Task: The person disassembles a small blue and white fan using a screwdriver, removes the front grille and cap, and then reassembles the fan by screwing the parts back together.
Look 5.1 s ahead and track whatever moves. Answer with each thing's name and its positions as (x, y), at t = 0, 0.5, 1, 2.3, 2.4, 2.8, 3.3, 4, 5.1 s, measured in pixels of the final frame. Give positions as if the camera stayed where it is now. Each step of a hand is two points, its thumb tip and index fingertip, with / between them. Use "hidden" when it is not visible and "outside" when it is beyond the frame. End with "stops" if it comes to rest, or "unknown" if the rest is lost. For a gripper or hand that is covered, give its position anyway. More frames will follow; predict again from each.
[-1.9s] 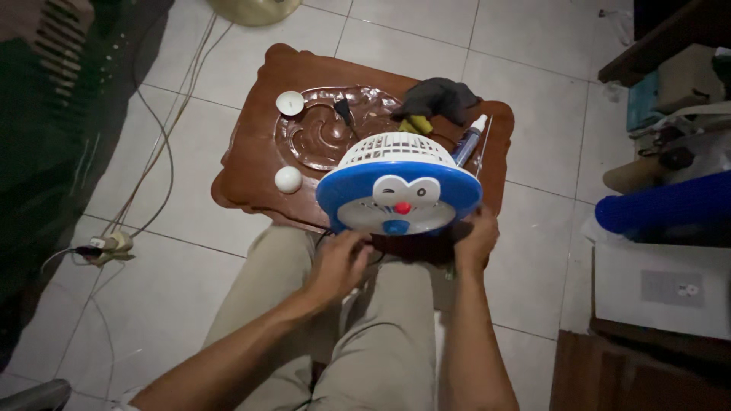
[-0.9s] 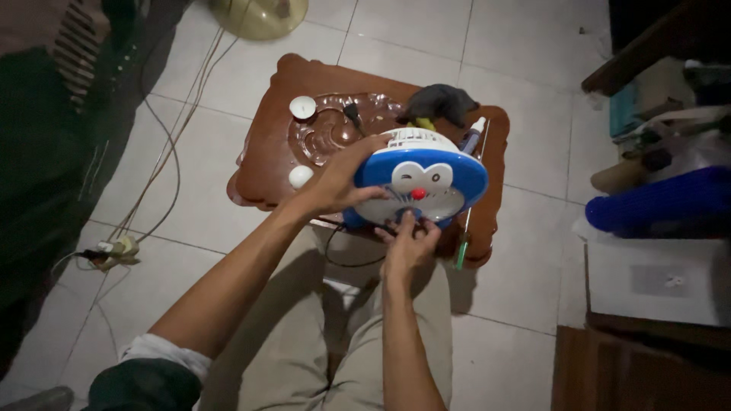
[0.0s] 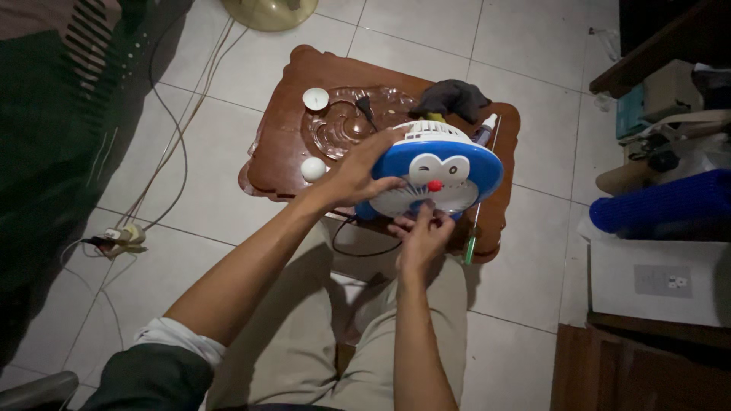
round blue knob: (421, 208) (422, 213) (408, 240) (307, 137) (307, 137) (300, 122) (326, 72) stops
white dome cap: (312, 169) (312, 169) (312, 169) (285, 154) (278, 149) (267, 136) (283, 101) (305, 68) (302, 70)
left hand: (404, 188)/(408, 132) (405, 188)/(407, 132) (343, 199)/(330, 172) (301, 166)/(285, 143) (292, 159)/(272, 138) (257, 132)/(274, 136) (271, 95)/(290, 104) (298, 65)/(292, 59) (302, 73)/(296, 74)
right hand: (429, 203)/(432, 206) (408, 216)/(436, 210) (409, 239)/(406, 226) (318, 141)/(324, 139) (318, 139)/(323, 139) (317, 119)/(320, 121) (338, 75)/(343, 79) (344, 75)/(350, 83) (339, 90)/(349, 100)

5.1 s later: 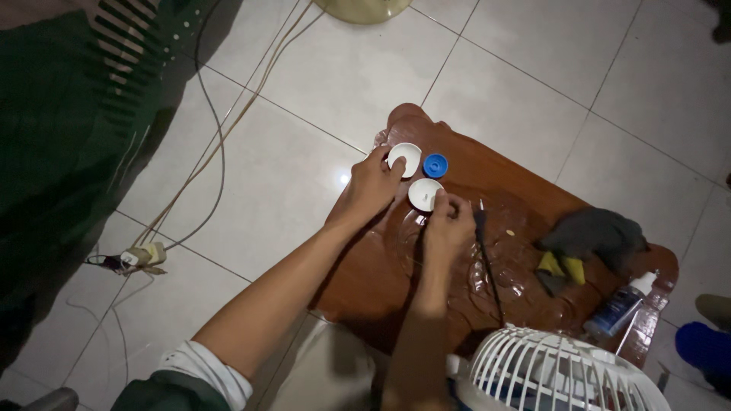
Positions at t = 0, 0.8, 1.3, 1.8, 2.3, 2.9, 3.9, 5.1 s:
small blue and white fan: (556, 377) (556, 377) (556, 377) (545, 347) (539, 356) outside (452, 400) outside
left hand: (402, 161)/(391, 152) (388, 218)/(371, 186) (457, 333)/(439, 295) (454, 316)/(454, 293) (461, 306)/(481, 304) (401, 378)/(435, 377) outside/(397, 386) outside/(417, 404)
right hand: (442, 190)/(448, 198) (395, 291)/(443, 261) outside (650, 378)/(619, 358) (633, 392)/(608, 369) outside outside outside

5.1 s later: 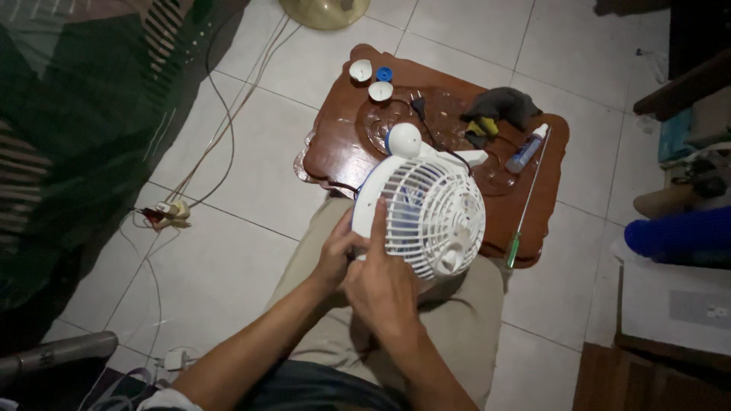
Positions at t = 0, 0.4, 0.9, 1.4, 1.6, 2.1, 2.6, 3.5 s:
small blue and white fan: (420, 215) (421, 220) (407, 247) (394, 231) (390, 241) (393, 229) (402, 193) (422, 169)
left hand: (362, 240)/(377, 202) (353, 244)/(373, 206) (326, 235)/(362, 220) (315, 224)/(349, 213) (316, 214)/(350, 211) (353, 160)/(375, 171) (344, 177)/(361, 170) (372, 153)/(375, 148)
right hand: (360, 262)/(388, 205) (360, 257)/(373, 203) (518, 224)/(522, 198) (456, 308)/(468, 279) (510, 268)/(489, 244) (465, 274)/(451, 248) (444, 249)/(439, 235) (441, 228)/(444, 218)

